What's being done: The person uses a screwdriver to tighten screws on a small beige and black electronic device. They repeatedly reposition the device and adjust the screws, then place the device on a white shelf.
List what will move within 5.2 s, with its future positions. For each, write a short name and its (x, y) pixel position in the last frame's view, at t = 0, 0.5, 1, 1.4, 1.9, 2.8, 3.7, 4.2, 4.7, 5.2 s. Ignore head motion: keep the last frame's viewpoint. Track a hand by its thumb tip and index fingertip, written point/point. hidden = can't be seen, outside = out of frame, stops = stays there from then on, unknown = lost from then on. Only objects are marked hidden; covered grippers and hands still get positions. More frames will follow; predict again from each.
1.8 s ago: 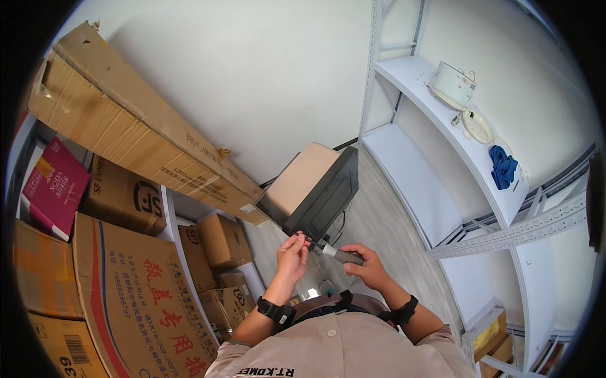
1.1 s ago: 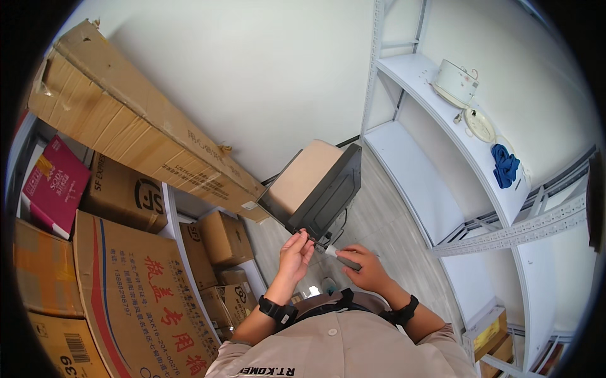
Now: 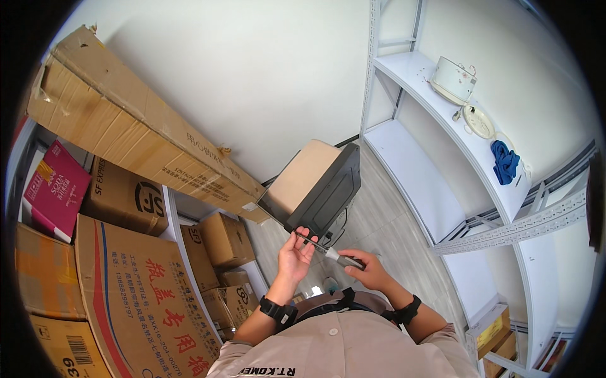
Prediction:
gray-handled screwdriver: (333, 254) (341, 258) (353, 260) (364, 249) (362, 236) stops
left hand: (292, 233)/(301, 229) (298, 236)/(303, 231) (301, 242)/(306, 241) (311, 247)/(318, 247) (333, 229)/(336, 229) (338, 224)/(339, 220) stops
right hand: (347, 269)/(341, 255) (355, 273)/(349, 258) (366, 274)/(361, 261) (374, 261)/(371, 249) (372, 246)/(367, 237) (369, 241)/(363, 236) stops

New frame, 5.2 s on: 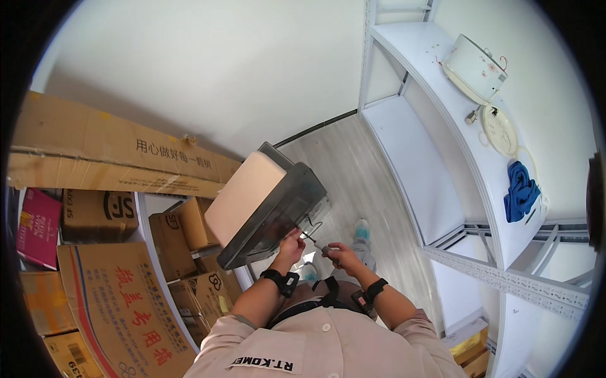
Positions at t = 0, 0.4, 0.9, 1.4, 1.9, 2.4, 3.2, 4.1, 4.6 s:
gray-handled screwdriver: (320, 247) (322, 244) (321, 246) (320, 248) (324, 250) (325, 253) (332, 254) (301, 276) (298, 273)
left hand: (299, 229)/(299, 229) (302, 228)/(300, 232) (303, 228)/(301, 232) (303, 230)/(303, 230) (300, 230)/(301, 229) (297, 228)/(302, 230) (294, 248)/(299, 250) (274, 260)/(279, 257) (278, 260)/(278, 254)
right hand: (329, 254)/(327, 247) (327, 256)/(331, 245) (336, 248)/(331, 255) (332, 255)/(331, 254) (334, 256)/(330, 253) (335, 258)/(331, 255) (343, 260)/(339, 256) (312, 280)/(309, 279) (311, 279)/(306, 281)

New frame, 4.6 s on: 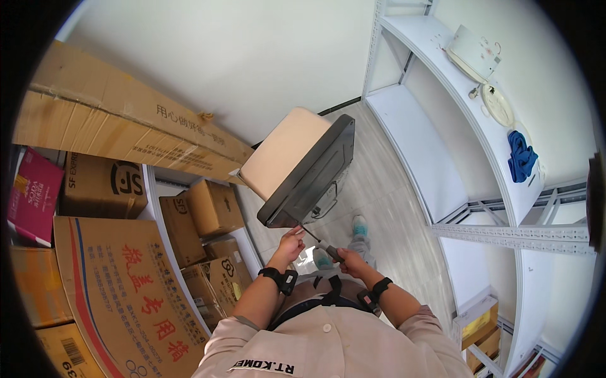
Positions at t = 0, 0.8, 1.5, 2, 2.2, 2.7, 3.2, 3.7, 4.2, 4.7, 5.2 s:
left hand: (304, 232)/(303, 227) (305, 229)/(305, 227) (298, 226)/(303, 226) (296, 234)/(298, 233) (295, 232)/(297, 232) (293, 226)/(301, 224) stops
right hand: (339, 249)/(333, 253) (338, 250)/(335, 256) (342, 253)/(338, 259) (347, 253)/(340, 254) (346, 250)/(337, 251) (342, 248)/(333, 249) (340, 248)/(332, 249) (336, 250)/(331, 248) (331, 259)/(330, 250) stops

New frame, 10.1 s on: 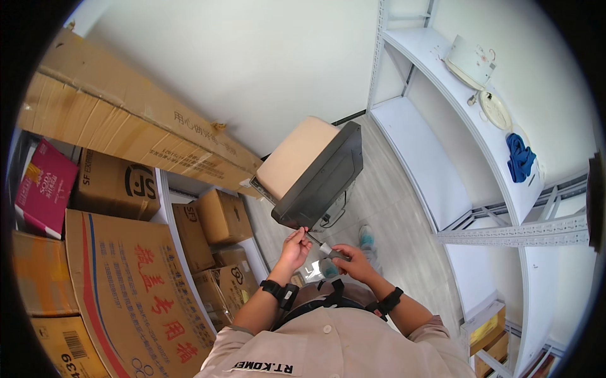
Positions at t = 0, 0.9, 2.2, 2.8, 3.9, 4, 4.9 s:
gray-handled screwdriver: (327, 249) (327, 249) (328, 249) (327, 250) (333, 254) (334, 253) (349, 256)
left hand: (301, 227)/(307, 228) (302, 226)/(307, 229) (301, 227)/(304, 226) (302, 230)/(305, 226) (297, 227)/(304, 227) (298, 227)/(304, 228) (314, 227)/(320, 229)
right hand: (334, 261)/(333, 251) (338, 254)/(336, 246) (341, 256)/(336, 250) (339, 253)/(331, 253) (346, 257)/(338, 255) (348, 256)/(339, 254) (361, 262)/(354, 258)

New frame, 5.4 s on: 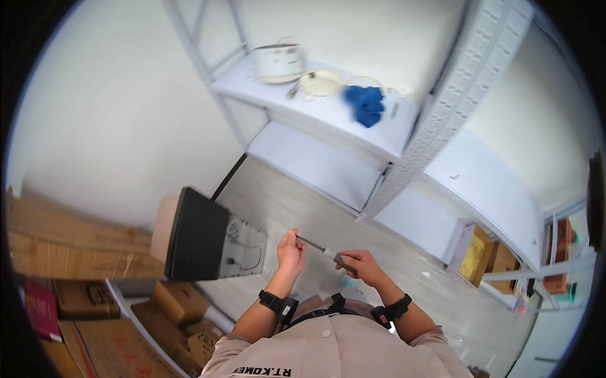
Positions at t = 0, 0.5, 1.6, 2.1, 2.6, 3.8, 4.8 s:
gray-handled screwdriver: (330, 254) (429, 230) (492, 208) (488, 195) (487, 192) (492, 198) (493, 200)
left hand: (290, 230)/(297, 230) (384, 185)/(389, 197) (463, 190)/(461, 188) (461, 186)/(459, 183) (467, 186)/(467, 182) (472, 192)/(469, 187) (473, 180)/(472, 177)
right hand: (345, 258)/(337, 256) (441, 241)/(433, 233) (499, 218)/(494, 212) (497, 201)/(489, 197) (496, 199)/(488, 195) (499, 205)/(493, 200) (500, 207)/(494, 203)

